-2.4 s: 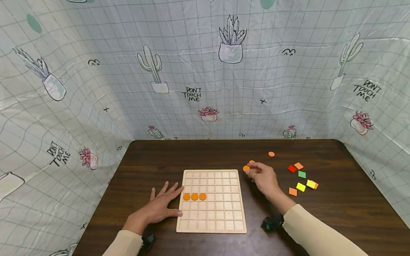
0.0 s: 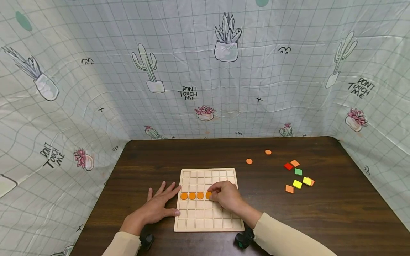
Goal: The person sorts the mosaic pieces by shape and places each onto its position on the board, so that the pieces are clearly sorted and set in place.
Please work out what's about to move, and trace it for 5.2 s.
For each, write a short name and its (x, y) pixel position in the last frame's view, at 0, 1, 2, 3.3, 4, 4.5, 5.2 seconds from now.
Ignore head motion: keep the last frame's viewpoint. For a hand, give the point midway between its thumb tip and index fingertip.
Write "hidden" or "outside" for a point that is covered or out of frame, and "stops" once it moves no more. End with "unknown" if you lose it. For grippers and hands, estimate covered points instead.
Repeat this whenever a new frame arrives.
light orange round piece: (249, 161) (249, 161) (249, 161) (249, 161) (251, 157) (245, 160) (235, 170)
right hand: (210, 193) (212, 190) (234, 168) (250, 160) (252, 156) (245, 159) (237, 168)

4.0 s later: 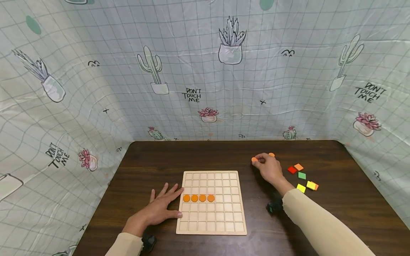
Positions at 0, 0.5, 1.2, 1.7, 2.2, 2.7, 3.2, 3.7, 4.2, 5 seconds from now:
light orange round piece: (254, 159) (248, 163) (238, 173) (233, 183) (226, 189) (223, 193) (221, 197) stops
right hand: (255, 159) (248, 161) (240, 170) (235, 180) (228, 187) (224, 191) (222, 195) stops

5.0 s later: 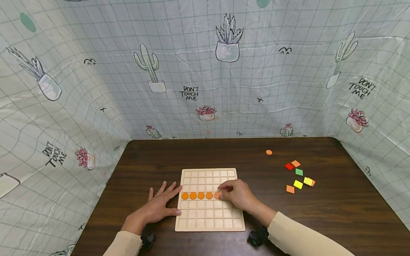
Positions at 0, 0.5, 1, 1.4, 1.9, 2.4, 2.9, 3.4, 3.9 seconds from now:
right hand: (219, 192) (222, 184) (237, 170) (252, 158) (263, 151) (268, 150) (264, 152) stops

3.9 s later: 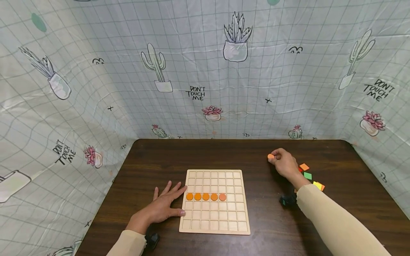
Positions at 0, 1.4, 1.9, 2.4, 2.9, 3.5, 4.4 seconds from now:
light orange round piece: (271, 156) (251, 170) (245, 175) (243, 180) (240, 183) (234, 192) (232, 197)
right hand: (271, 156) (252, 167) (247, 172) (244, 178) (242, 181) (236, 189) (233, 194)

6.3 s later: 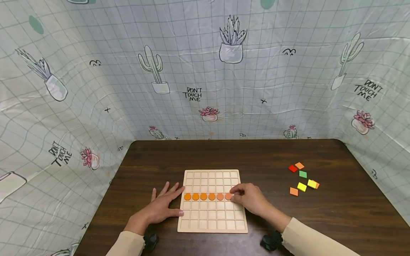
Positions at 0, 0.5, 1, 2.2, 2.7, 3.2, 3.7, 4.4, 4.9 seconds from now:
light orange square piece: (293, 191) (293, 191) (293, 191) (293, 191) (293, 191) (294, 192) (294, 192) (290, 188) (283, 188)
right hand: (231, 194) (233, 193) (245, 190) (294, 189) (293, 190) (294, 192) (293, 192) (290, 187) (283, 186)

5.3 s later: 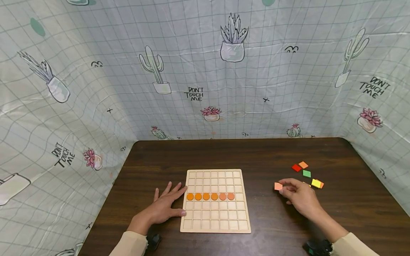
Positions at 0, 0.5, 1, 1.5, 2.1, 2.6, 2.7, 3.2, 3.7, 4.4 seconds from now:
light orange square piece: (278, 186) (265, 184) (250, 184) (227, 189) (207, 194) (198, 197) (197, 198) (193, 203) stops
right hand: (279, 186) (266, 184) (252, 183) (230, 188) (210, 193) (203, 196) (202, 197) (198, 201) (196, 204) (195, 204)

